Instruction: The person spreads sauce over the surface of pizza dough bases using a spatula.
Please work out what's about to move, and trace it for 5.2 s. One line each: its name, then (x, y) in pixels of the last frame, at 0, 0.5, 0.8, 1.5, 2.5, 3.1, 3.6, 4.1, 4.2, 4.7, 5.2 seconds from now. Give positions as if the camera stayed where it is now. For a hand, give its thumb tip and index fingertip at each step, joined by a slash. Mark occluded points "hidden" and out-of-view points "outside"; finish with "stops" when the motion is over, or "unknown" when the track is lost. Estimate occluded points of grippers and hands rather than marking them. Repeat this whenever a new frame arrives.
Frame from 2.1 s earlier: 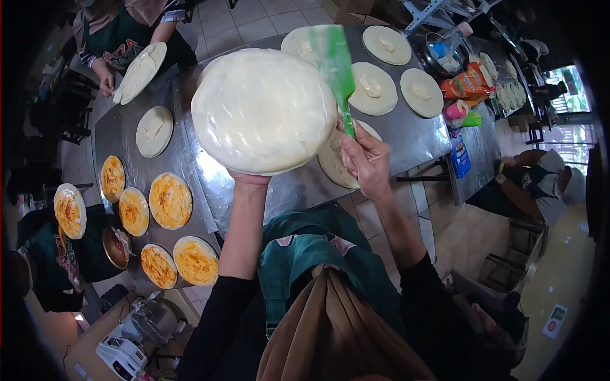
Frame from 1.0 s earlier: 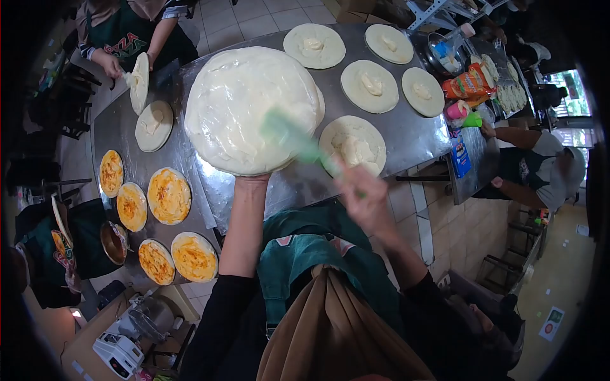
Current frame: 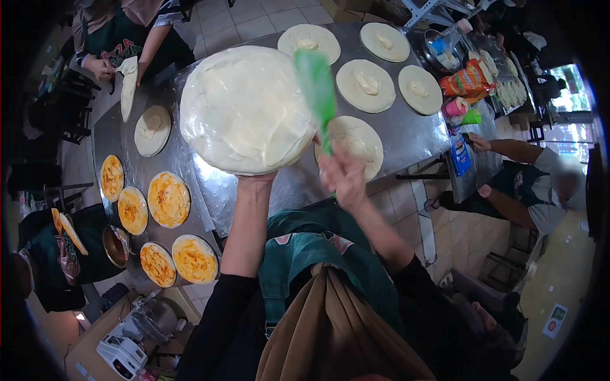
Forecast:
green plastic spatula: (322, 105) (360, 160) (366, 173) (361, 147) (312, 137) (341, 133) (485, 122) (299, 150) (277, 179) (287, 168) (310, 134)
large pizza base with white sauce: hidden (244, 122) (234, 138) (256, 128) (243, 125) (229, 122) (235, 123) (238, 99) (233, 101) (242, 107) (239, 113)
right hand: (319, 167)/(315, 144) (368, 190)/(369, 174) (376, 196)/(376, 182) (370, 188)/(364, 167) (326, 177)/(322, 156) (353, 176)/(347, 161) (481, 126)/(477, 128) (328, 176)/(325, 152) (309, 195)/(303, 172) (329, 188)/(318, 166) (331, 179)/(324, 159)

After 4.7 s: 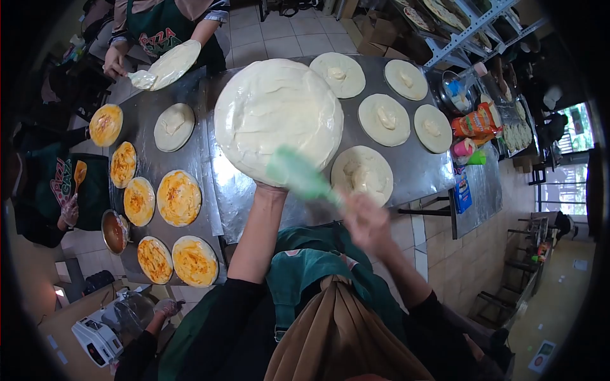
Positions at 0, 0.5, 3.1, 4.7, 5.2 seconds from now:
green plastic spatula: (316, 185) (340, 158) (308, 213) (344, 165) (387, 136)
right hand: (350, 208)/(346, 187) (353, 200)/(350, 182) (342, 235)/(332, 211) (344, 197)/(342, 179) (383, 181)/(387, 161)

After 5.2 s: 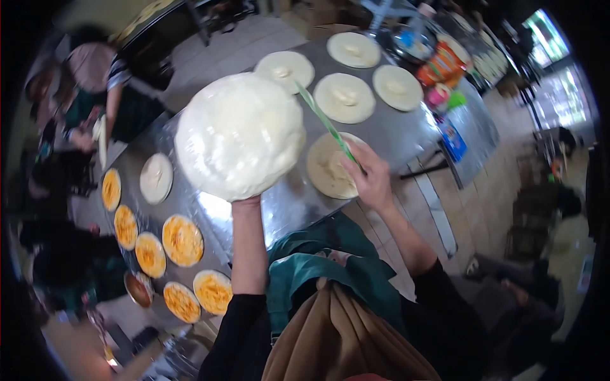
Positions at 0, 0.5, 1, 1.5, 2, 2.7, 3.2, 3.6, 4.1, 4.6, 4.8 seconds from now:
green plastic spatula: (326, 121) (282, 186) (272, 210) (275, 194) (289, 157) (286, 186) (287, 180) (254, 211) (329, 156) (363, 147) (368, 149)
large pizza base with white sauce: hidden hidden (220, 141) (218, 145) (220, 125) (232, 132) (224, 146) (215, 164) (229, 207) (237, 196) (237, 196)
right hand: (339, 168)/(335, 146) (311, 203)/(303, 184) (296, 217)/(286, 199) (303, 207)/(292, 189) (295, 197)/(288, 179) (315, 196)/(309, 178) (307, 208)/(296, 193) (284, 221)/(271, 205) (335, 178)/(328, 164) (370, 168)/(368, 157) (380, 165)/(378, 156)

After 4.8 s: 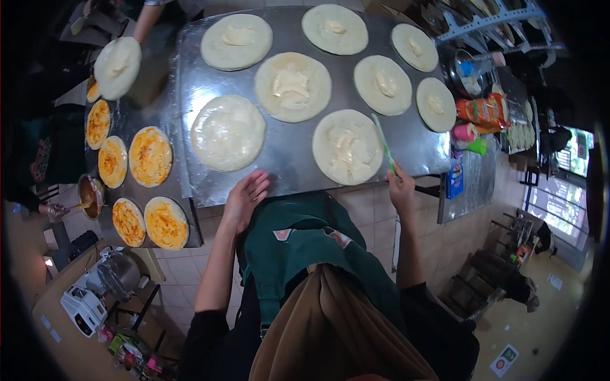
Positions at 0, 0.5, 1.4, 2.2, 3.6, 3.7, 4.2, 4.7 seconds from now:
green plastic spatula: (386, 150) (382, 154) (373, 175) (392, 185) (430, 136) (397, 186) (419, 165) (438, 132)
large pizza base with white sauce: (348, 147) (352, 147) hidden hidden hidden hidden (360, 129) (370, 129)
left hand: (246, 177)/(259, 173) (311, 149)/(325, 150) unknown
right hand: (390, 171)/(391, 160) (391, 175)/(390, 164) (399, 191)/(395, 176) (417, 203)/(411, 189) (431, 177)/(430, 160) (417, 202)/(418, 187) (423, 197)/(424, 181) (435, 171)/(431, 148)

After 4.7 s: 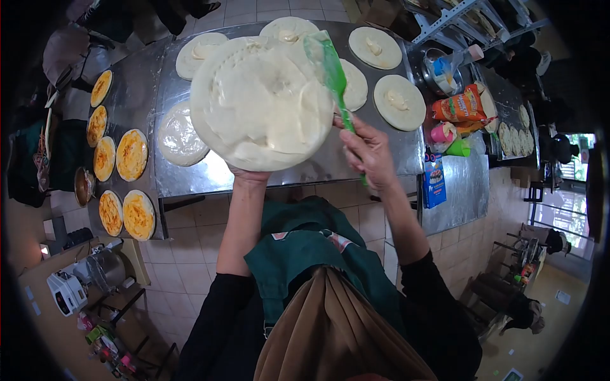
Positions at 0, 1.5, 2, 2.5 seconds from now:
green plastic spatula: (339, 95) (309, 140) (282, 178) (280, 200)
right hand: (343, 139)/(337, 116) (333, 181)/(325, 159) (306, 202)/(300, 177) (321, 209)/(309, 190)

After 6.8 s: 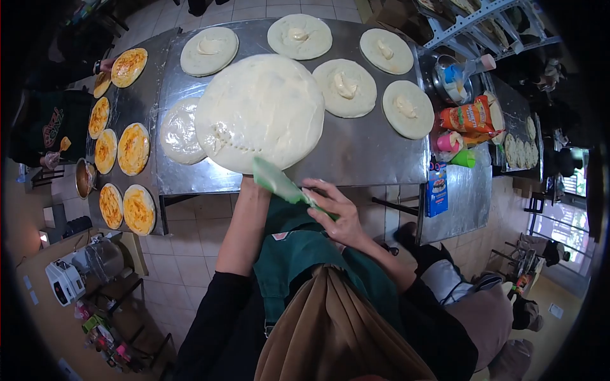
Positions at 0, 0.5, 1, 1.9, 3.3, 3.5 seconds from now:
green plastic spatula: (293, 192) (295, 200) (374, 111) (380, 110) (280, 188) (306, 151)
large pizza base with white sauce: hidden hidden (231, 129) (265, 115) (257, 121) (254, 122)
right hand: (317, 202)/(312, 182) (329, 210)/(321, 192) (372, 135)/(376, 123) (387, 121)/(371, 114) (319, 205)/(301, 188) (324, 191)/(311, 168)

